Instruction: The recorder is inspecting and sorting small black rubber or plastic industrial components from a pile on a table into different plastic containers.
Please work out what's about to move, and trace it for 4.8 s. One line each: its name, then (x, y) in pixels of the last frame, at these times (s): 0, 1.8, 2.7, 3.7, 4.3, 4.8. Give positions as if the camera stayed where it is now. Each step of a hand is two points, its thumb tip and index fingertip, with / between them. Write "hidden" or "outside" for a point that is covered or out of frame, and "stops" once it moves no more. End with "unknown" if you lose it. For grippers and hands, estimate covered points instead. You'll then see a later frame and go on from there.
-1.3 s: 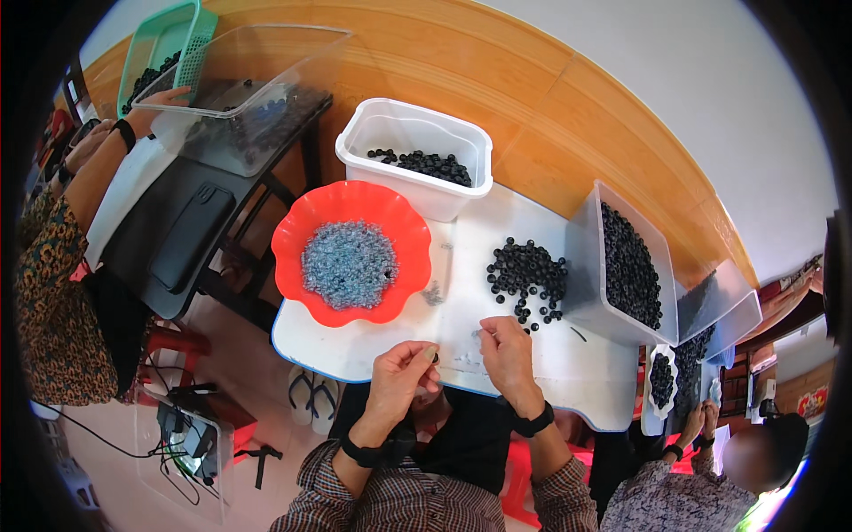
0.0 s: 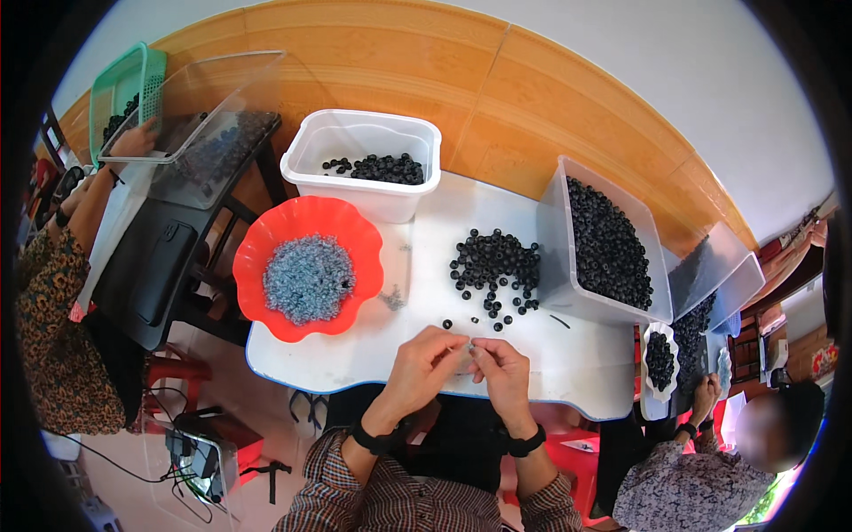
small translucent blue part: (471, 347) (441, 350) hidden hidden (438, 343) (451, 343)
left hand: (461, 353)/(464, 343) (431, 353)/(434, 346) (425, 347)/(424, 349) (427, 349)/(428, 351) (425, 334)/(424, 347) (426, 327)/(423, 324)
right hand: (476, 350)/(472, 343) (449, 346)/(441, 354) (436, 358)/(436, 357) (442, 350)/(435, 359) (443, 351)/(445, 342) (454, 352)/(455, 349)

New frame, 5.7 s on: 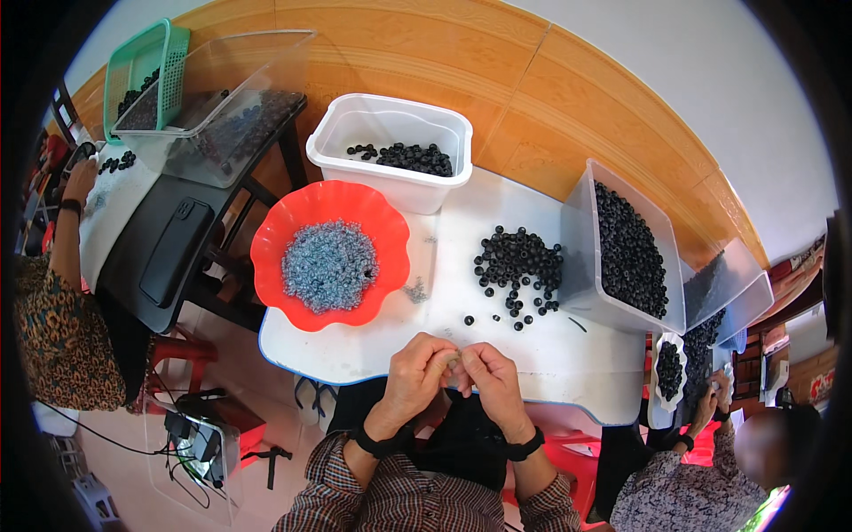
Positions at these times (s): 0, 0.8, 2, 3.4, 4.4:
black ring component: (469, 321) (469, 321) (469, 321) (472, 347) (470, 356)
left hand: (451, 352)/(452, 351) (451, 354)/(452, 354) (459, 358)/(461, 368) (463, 344)/(471, 338) (459, 352)/(469, 346)
right hand: (466, 353)/(457, 360) (465, 358)/(463, 357) (466, 372)/(469, 360) (493, 363)/(494, 352) (480, 362)/(479, 351)

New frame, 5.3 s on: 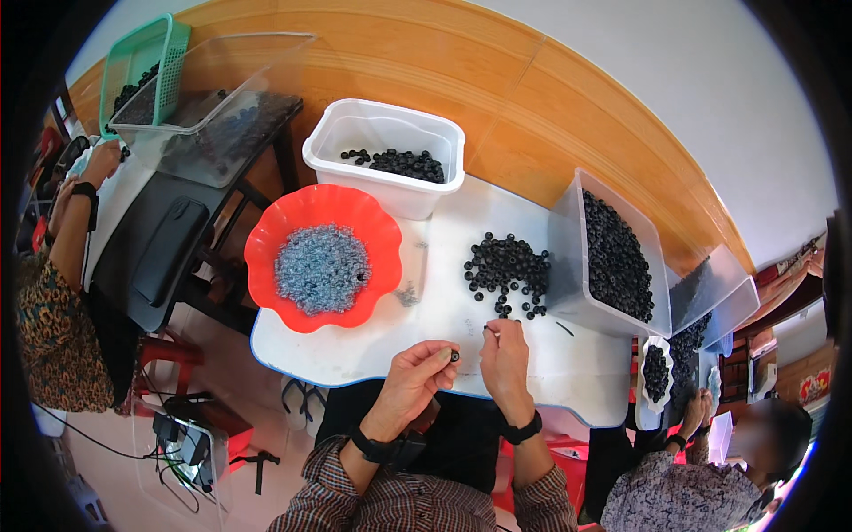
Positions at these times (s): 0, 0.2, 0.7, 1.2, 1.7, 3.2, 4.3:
small black insert: (486, 327) (471, 347) (469, 354) (465, 357) (463, 359) hidden hidden
left hand: (443, 351)/(455, 347) (445, 351)/(457, 347) (448, 355)/(462, 351) (445, 352)/(457, 347) (445, 353)/(457, 346) (455, 368)/(460, 363) (423, 145)/(437, 158)
right hand: (490, 331)/(492, 323) (475, 352)/(476, 345) (472, 359)/(471, 345) (469, 362)/(470, 354) (467, 364)/(467, 356) (457, 379)/(462, 368) (477, 360)/(480, 357)

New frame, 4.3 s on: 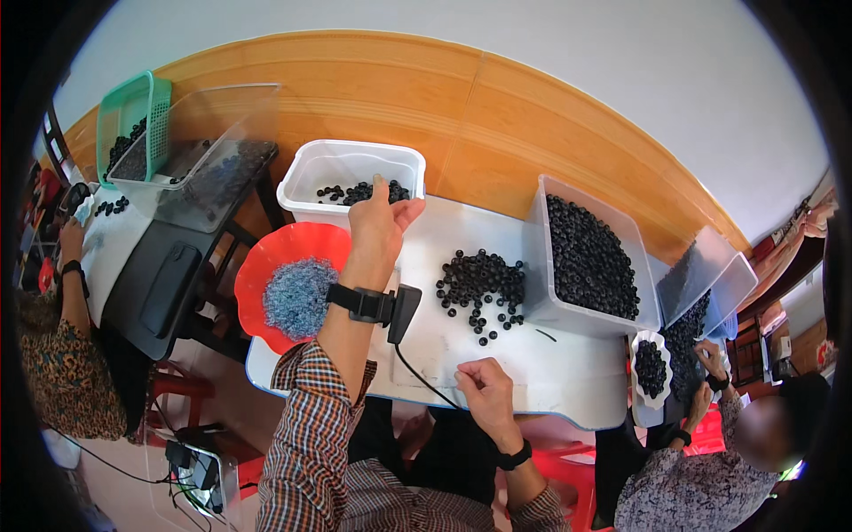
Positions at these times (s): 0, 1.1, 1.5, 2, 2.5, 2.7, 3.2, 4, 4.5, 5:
black ring component: (473, 321) (465, 343) (463, 351) (455, 362) (452, 366) (450, 366) (449, 364) (450, 367) (439, 344) (429, 322)
left hand: (384, 177)/(399, 187) (476, 327)/(471, 322) (456, 345)/(461, 344) (448, 361)/(454, 354) (447, 363)/(452, 360) (444, 360)/(449, 360) (444, 357)/(449, 358) (445, 358)/(447, 360) (439, 324)/(438, 321) (440, 373)/(446, 365)
right hand: (459, 374)/(462, 370) (466, 367)/(466, 362) (467, 363)/(465, 352) (459, 372)/(459, 368) (450, 376)/(458, 373) (446, 373)/(457, 369) (447, 377)/(460, 371) (445, 377)/(460, 374) (453, 372)/(463, 369) (453, 379)/(457, 375)

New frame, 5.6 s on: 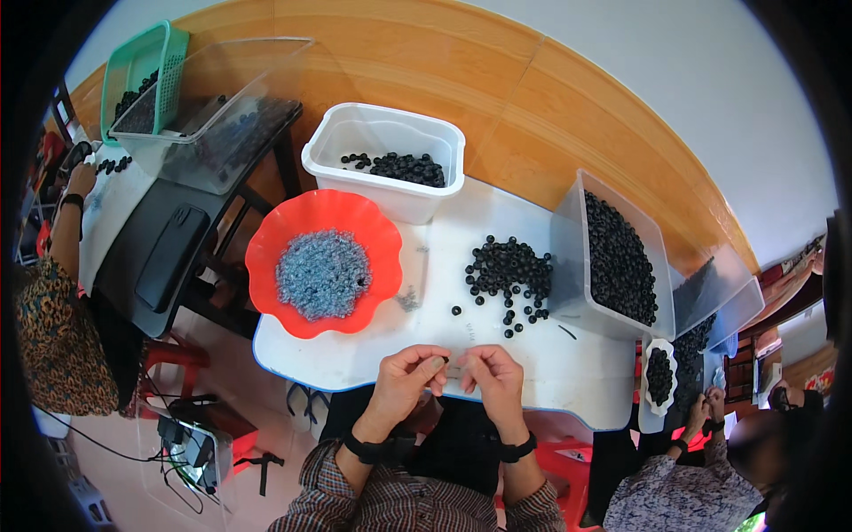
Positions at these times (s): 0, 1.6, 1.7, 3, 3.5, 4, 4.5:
black ring component: (455, 310) hidden hidden (457, 341) (451, 341) stops
left hand: (438, 361)/(447, 354) (474, 322)/(477, 314) (474, 321)/(478, 313) (451, 342)/(459, 331) (440, 338)/(452, 330) (448, 347)/(460, 339) (444, 343)/(458, 337)
right hand: (469, 359)/(465, 357) (490, 340)/(493, 338) (490, 340)/(493, 338) (491, 339)/(495, 334) (466, 348)/(468, 344) stops

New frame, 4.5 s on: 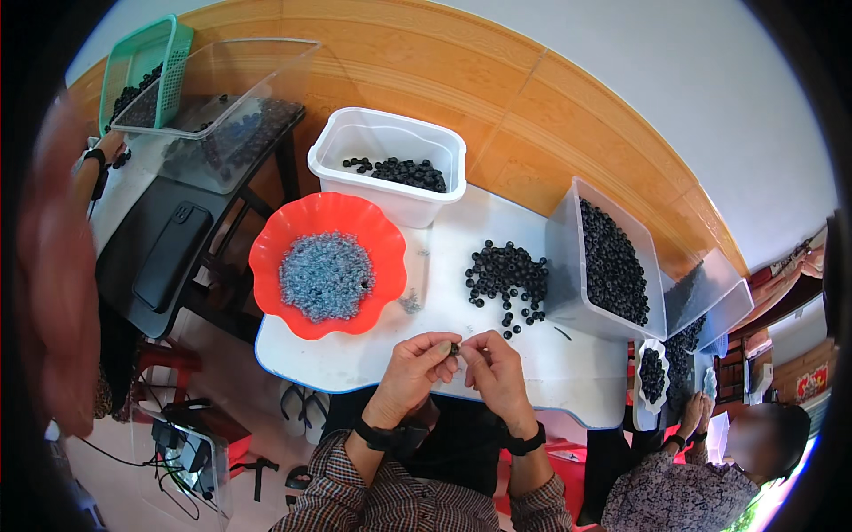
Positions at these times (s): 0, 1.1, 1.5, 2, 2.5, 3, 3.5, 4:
black ring component: (454, 348) hidden hidden (468, 353) (469, 354) (469, 354) (470, 360) (477, 361)
small black insert: hidden hidden hidden (477, 346) (480, 353) (477, 354) (479, 359) (484, 362)
left hand: (445, 345)/(458, 339) (441, 338)/(452, 332) (452, 342)/(463, 337) (459, 349)/(472, 343) (459, 346)/(472, 341) (459, 350)/(471, 345) (463, 353)/(475, 347) (468, 356)/(477, 353)
right hand: (467, 349)/(470, 349) (477, 310)/(483, 307) (477, 351)/(480, 346) (481, 352)/(480, 343) (481, 357)/(480, 349) (478, 363)/(479, 354) (481, 365)/(481, 356) (484, 368)/(486, 359)

